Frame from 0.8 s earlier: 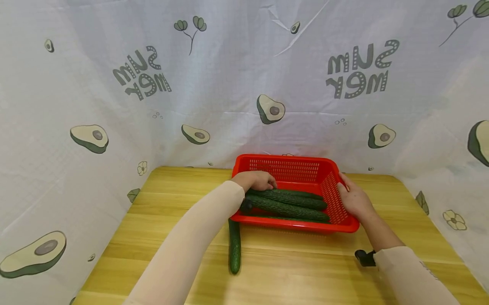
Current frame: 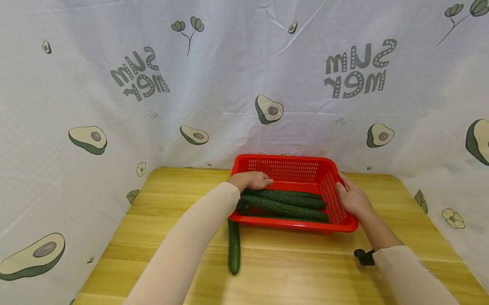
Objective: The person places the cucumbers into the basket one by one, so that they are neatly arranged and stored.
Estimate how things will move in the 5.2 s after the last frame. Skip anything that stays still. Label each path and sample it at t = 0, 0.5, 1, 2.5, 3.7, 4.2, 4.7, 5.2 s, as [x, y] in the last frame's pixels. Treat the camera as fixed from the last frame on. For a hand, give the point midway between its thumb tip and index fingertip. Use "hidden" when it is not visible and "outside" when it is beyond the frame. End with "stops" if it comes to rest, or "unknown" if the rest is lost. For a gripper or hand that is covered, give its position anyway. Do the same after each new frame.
smooth green cucumber: [234, 240] [234, 240] [234, 240] [234, 240] [212, 238] [227, 246] [233, 254] [244, 256]
left hand: [282, 184] [285, 183] [284, 183] [236, 203] [213, 210] [215, 233] [220, 240] [227, 241]

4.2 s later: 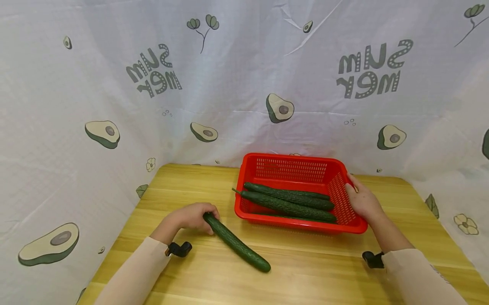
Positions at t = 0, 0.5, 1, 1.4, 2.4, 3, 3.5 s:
smooth green cucumber: [235, 243] [242, 251] [253, 254] [267, 236] [292, 173] [291, 175] [295, 181]
left hand: [223, 231] [228, 237] [236, 238] [247, 222] [281, 163] [283, 167] [285, 173]

